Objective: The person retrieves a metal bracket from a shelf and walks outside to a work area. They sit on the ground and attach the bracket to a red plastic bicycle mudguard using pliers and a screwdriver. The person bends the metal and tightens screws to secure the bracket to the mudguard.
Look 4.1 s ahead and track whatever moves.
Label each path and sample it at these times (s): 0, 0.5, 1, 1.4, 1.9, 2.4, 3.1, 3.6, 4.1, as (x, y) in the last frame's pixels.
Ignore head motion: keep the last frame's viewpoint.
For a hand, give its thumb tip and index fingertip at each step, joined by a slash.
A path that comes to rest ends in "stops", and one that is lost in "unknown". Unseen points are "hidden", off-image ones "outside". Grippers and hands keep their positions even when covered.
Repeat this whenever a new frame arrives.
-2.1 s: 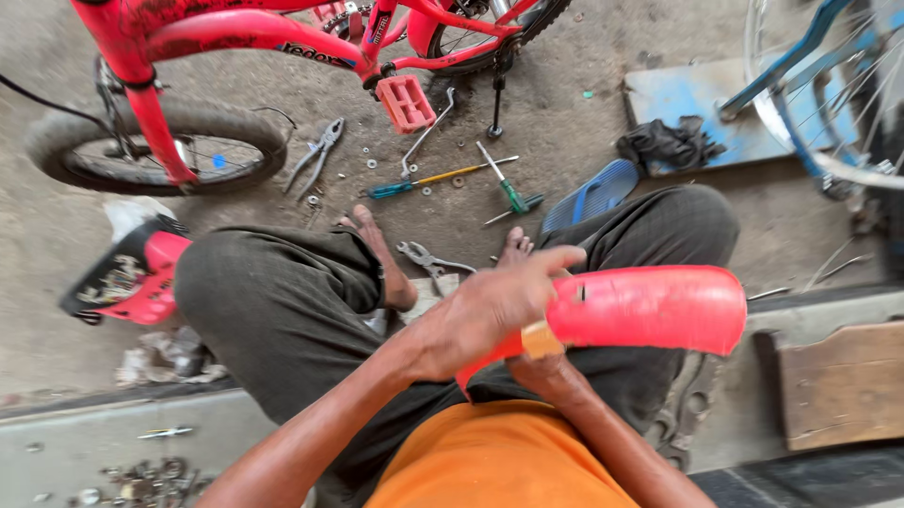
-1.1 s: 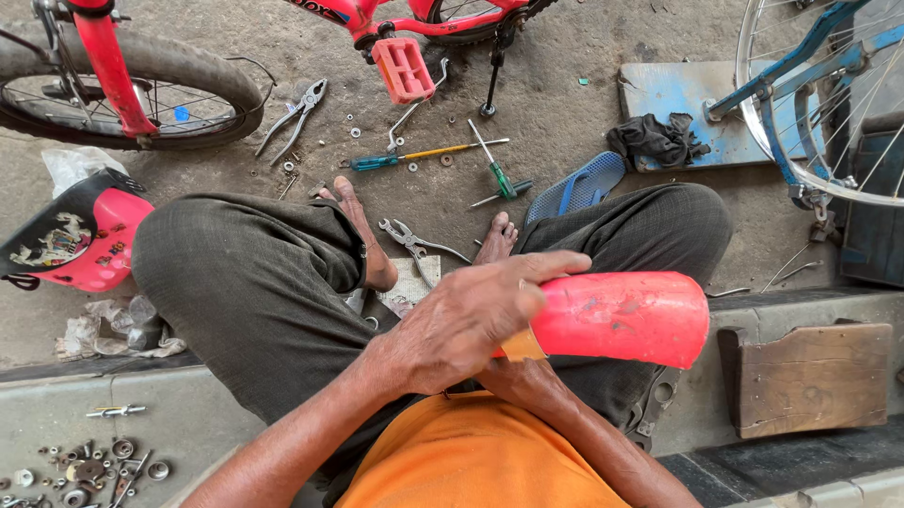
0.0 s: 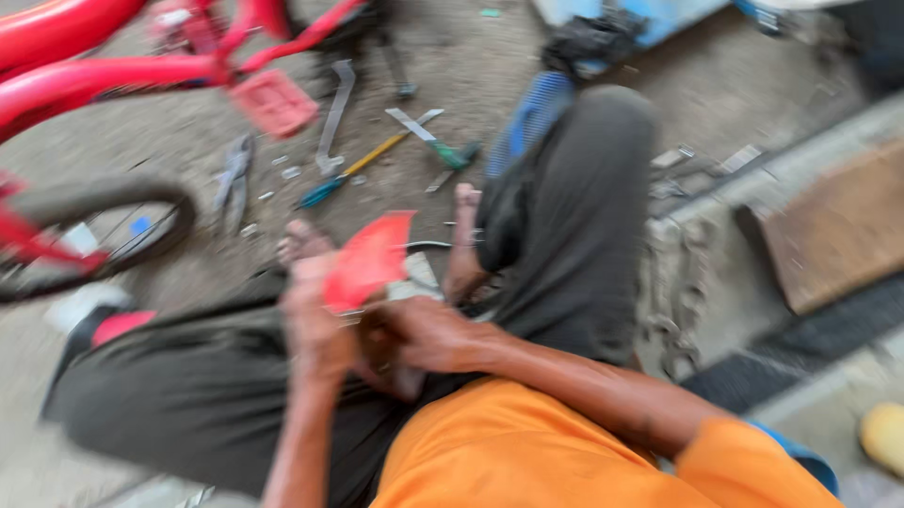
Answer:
red plastic bicycle mudguard: (367, 275) (270, 338) (303, 355) (343, 332) (342, 323) (334, 329) (321, 353) (332, 346) (334, 330)
metal mudguard bracket: (346, 313) (258, 327) (277, 354) (310, 330) (326, 330) (321, 338) (295, 349) (312, 339) (329, 331)
silver slip-joint pliers: (424, 248) (424, 248) (424, 248) (424, 248) (424, 248) (424, 248) (488, 147) (400, 272) (412, 269)
left hand: (319, 272)/(344, 259) (237, 301)/(298, 307) (246, 318)/(310, 295) (259, 301)/(341, 271) (300, 288)/(365, 286) (307, 301)/(347, 291) (259, 314)/(351, 293) (273, 300)/(337, 277) (296, 287)/(353, 307)
right hand: (394, 348)/(366, 322) (536, 263)/(518, 243) (640, 149)/(636, 145) (495, 140)/(492, 134) (437, 237)/(438, 230) (415, 260)/(412, 235) (503, 275)/(460, 235) (460, 304)/(430, 257) (459, 299)/(433, 257)

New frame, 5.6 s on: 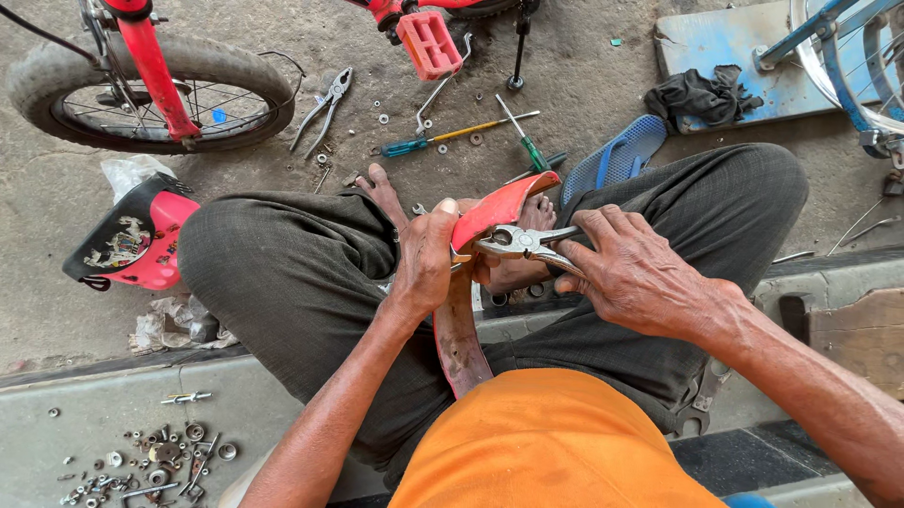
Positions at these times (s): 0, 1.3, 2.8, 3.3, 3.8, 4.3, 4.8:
red plastic bicycle mudguard: (466, 254) (533, 249) (523, 242) (511, 243) stops
metal mudguard bracket: (460, 257) (542, 256) (519, 263) (505, 261) (498, 254) (520, 251) (510, 254)
silver slip-joint pliers: (530, 244) (601, 287) (558, 292) (557, 298) (539, 279) (547, 302) (534, 305)
left hand: (444, 208)/(483, 203) (539, 228)/(519, 224) (514, 245)/(511, 230) (493, 226)/(495, 211) (496, 221)/(492, 214) (505, 223)/(495, 219) (498, 248)/(492, 223)
right hand: (564, 287)/(565, 252) (619, 355)/(607, 318) (581, 354)/(565, 319) (583, 358)/(569, 317) (560, 339)/(570, 319) (568, 361)/(557, 334) (540, 352)/(550, 336)

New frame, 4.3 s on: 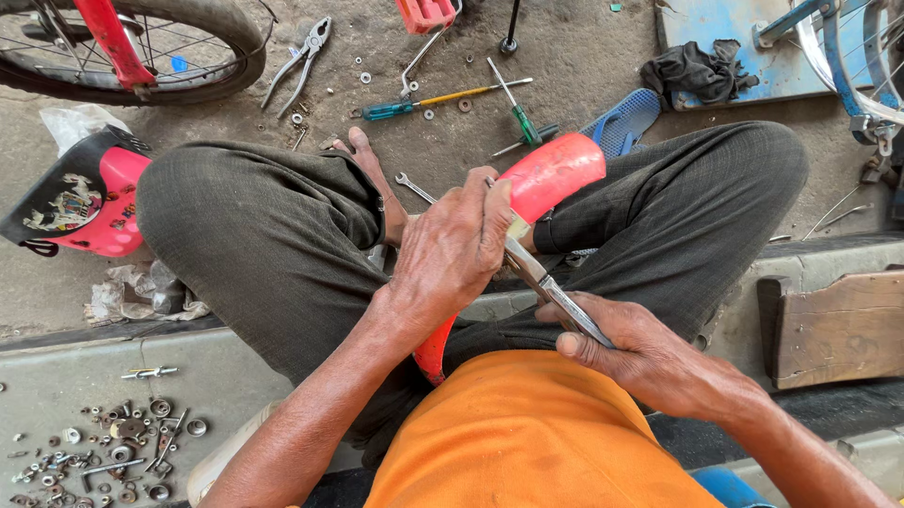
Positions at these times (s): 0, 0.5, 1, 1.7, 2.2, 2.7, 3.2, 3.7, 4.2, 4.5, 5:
red plastic bicycle mudguard: (511, 212) (505, 211) (499, 220) (507, 228) (520, 233) (424, 196) (420, 224) (429, 241) (435, 244) (448, 255) (444, 214)
metal mudguard bracket: (514, 226) (505, 229) (495, 231) (507, 217) (515, 229) (418, 188) (376, 194) (389, 206) (392, 199) (423, 207) (414, 191)
silver slip-joint pliers: (544, 282) (530, 283) (537, 288) (552, 276) (558, 281) (551, 280) (546, 242) (513, 242) (521, 233) (524, 232) (605, 224)
left hand: (500, 196)/(488, 191) (492, 222)/(486, 195) (469, 202)/(477, 162) (504, 299)/(467, 195) (510, 295)/(485, 195) (429, 215)/(400, 150) (409, 189)/(422, 158) (433, 199)/(429, 158) (438, 209)/(437, 170) (461, 225)/(456, 181) (463, 235)/(425, 176)
right hand: (559, 343)/(546, 313) (529, 332)/(539, 315) (553, 346)/(542, 311) (550, 330)/(569, 283) (560, 333)/(569, 313) (558, 336)/(548, 329) (544, 296)/(543, 289) (522, 301)/(513, 298) (526, 297)/(518, 292) (532, 296)/(519, 287) unknown

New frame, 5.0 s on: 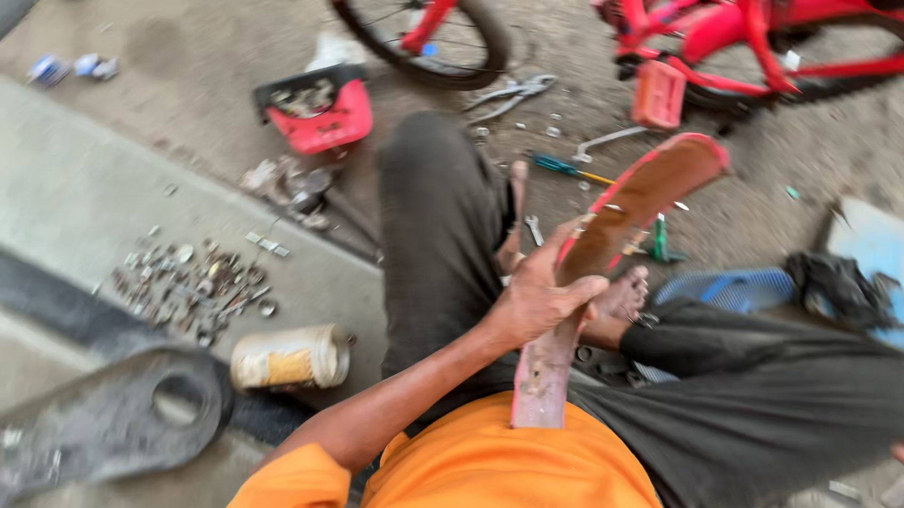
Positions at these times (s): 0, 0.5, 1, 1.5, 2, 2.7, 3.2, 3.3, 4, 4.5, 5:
red plastic bicycle mudguard: (593, 261) (534, 179) (504, 123) (595, 164) (572, 194) (558, 125) (620, 130) (607, 133) (629, 132) (630, 117) (624, 89)
metal mudguard bracket: (582, 230) (522, 127) (547, 104) (629, 152) (585, 149) (583, 84) (637, 90) (623, 88) (654, 89) (644, 65) (615, 15)
silver slip-joint pliers: (695, 361) (744, 392) (782, 417) (834, 400) (834, 400) hidden hidden hidden hidden hidden hidden
left hand: (601, 286)/(595, 224) (540, 182)/(517, 172) (522, 119)/(501, 141) (606, 165)/(607, 147) (580, 190)/(588, 153) (570, 119)/(590, 86) (606, 127)/(630, 86) (596, 130)/(620, 89) (615, 139)/(651, 63) (611, 117)/(638, 52) (648, 67)/(655, 38)

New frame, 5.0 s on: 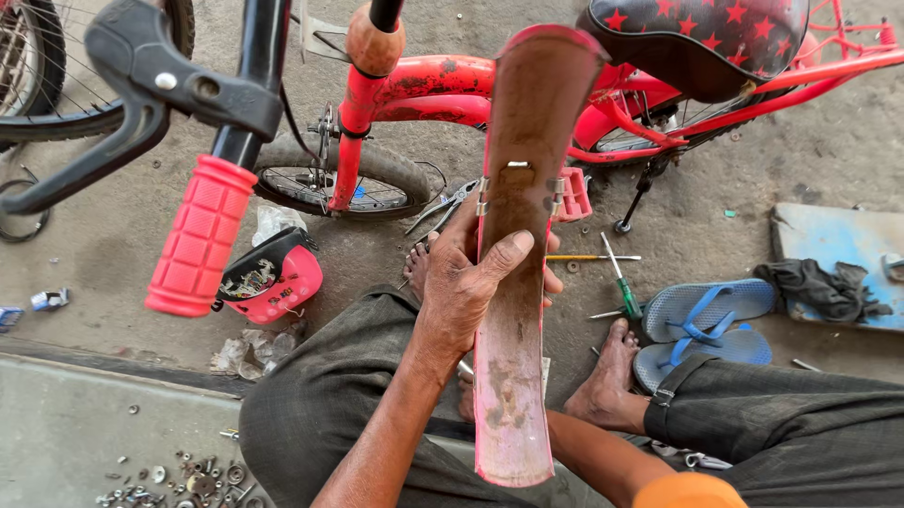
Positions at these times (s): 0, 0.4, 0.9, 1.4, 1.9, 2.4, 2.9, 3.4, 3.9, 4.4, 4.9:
red plastic bicycle mudguard: (516, 254) (525, 266) (581, 241) (587, 265) (601, 270) (511, 274) (477, 301) (509, 370) (514, 422) (503, 487) (548, 485)
metal mudguard bracket: (483, 198) (489, 217) (579, 242) (572, 287) (597, 293) (501, 264) (472, 266) (478, 326) (482, 378) (459, 448) (511, 438)
green-handled screwdriver: (620, 278) (620, 278) (620, 278) (620, 278) (620, 278) (620, 278) (620, 278) (616, 273) (674, 287) outside (640, 503)
left hand: (526, 238)/(527, 200) (536, 236)/(529, 194) (591, 274)/(562, 192) (528, 225)/(605, 248) (536, 252)/(607, 250) (448, 235)/(544, 222) (446, 224)/(506, 258) (462, 269)/(531, 298) (472, 320)/(544, 349) (447, 407)/(519, 379) (507, 388)/(586, 407)
right hand: (475, 365)/(457, 367) (512, 351)/(495, 345) (558, 342)/(541, 316) (566, 343)/(555, 324) (556, 356)/(538, 345) (544, 360)/(537, 341) (513, 383)/(510, 363) (609, 306)/(625, 287) (683, 326)/(696, 295) outside/(648, 493) outside/(686, 490)

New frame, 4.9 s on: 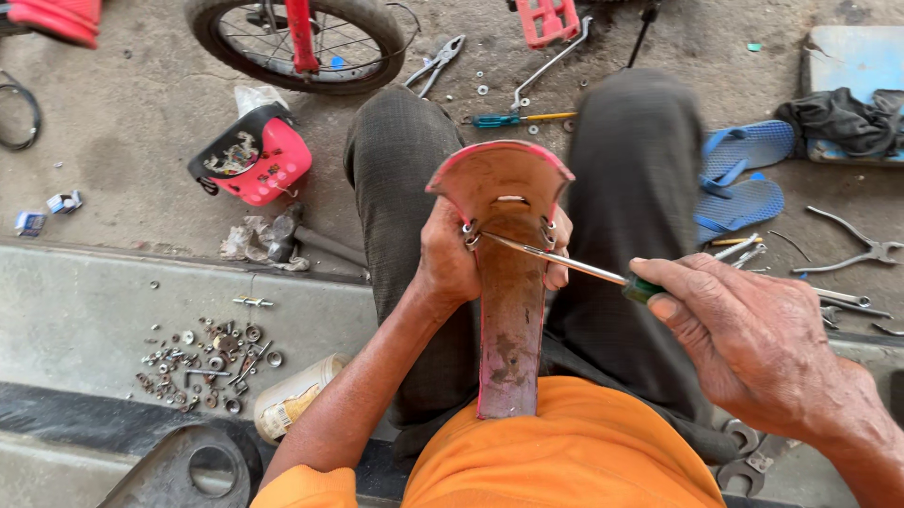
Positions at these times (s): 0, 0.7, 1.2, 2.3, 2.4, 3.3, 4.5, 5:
red plastic bicycle mudguard: (508, 275) (551, 259) (542, 262) (543, 252) (551, 258) (485, 245) (489, 114) (489, 109)
metal mudguard bracket: (470, 234) (522, 237) (510, 227) (514, 225) (519, 230) (443, 212) (449, 120) (421, 114)
green-handled screwdriver: (593, 271) (628, 238) (632, 260) (638, 214) (633, 226) (597, 265) (650, 97) (678, 85)
left hand: (463, 182)/(548, 199) (529, 187)/(593, 220) (498, 167)/(569, 184) (514, 166)/(588, 201) (514, 162)/(594, 198) (421, 147)/(499, 153) (408, 49)/(480, 42) (361, 63)/(440, 38)
right hand: (657, 310)/(645, 263) (668, 246)/(667, 217) (667, 301)/(689, 264) (675, 216)/(673, 189) (680, 214)/(678, 190) (621, 324)/(619, 292) (639, 158)/(667, 110) (680, 143)/(725, 92)

